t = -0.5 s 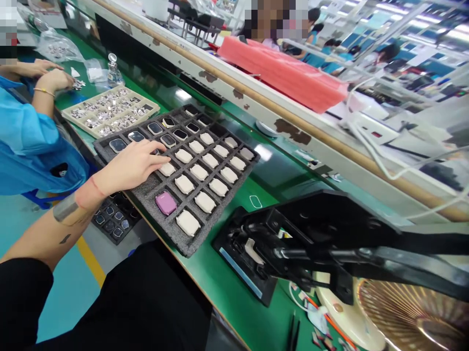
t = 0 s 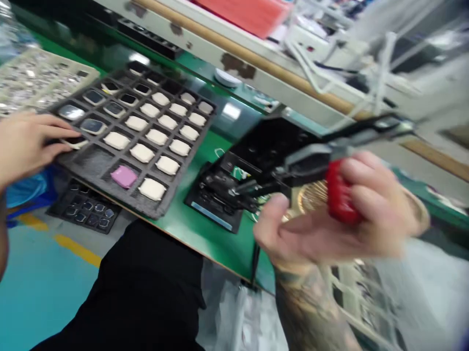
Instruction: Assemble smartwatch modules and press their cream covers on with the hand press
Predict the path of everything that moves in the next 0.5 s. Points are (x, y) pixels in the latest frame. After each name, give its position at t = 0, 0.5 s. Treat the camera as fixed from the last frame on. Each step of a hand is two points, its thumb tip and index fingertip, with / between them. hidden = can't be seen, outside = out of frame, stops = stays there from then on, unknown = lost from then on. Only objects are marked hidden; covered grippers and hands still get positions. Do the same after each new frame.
hand press lever with red grip: (341, 175) (304, 163)
right hand: (289, 197)/(302, 167) (262, 258)/(262, 241)

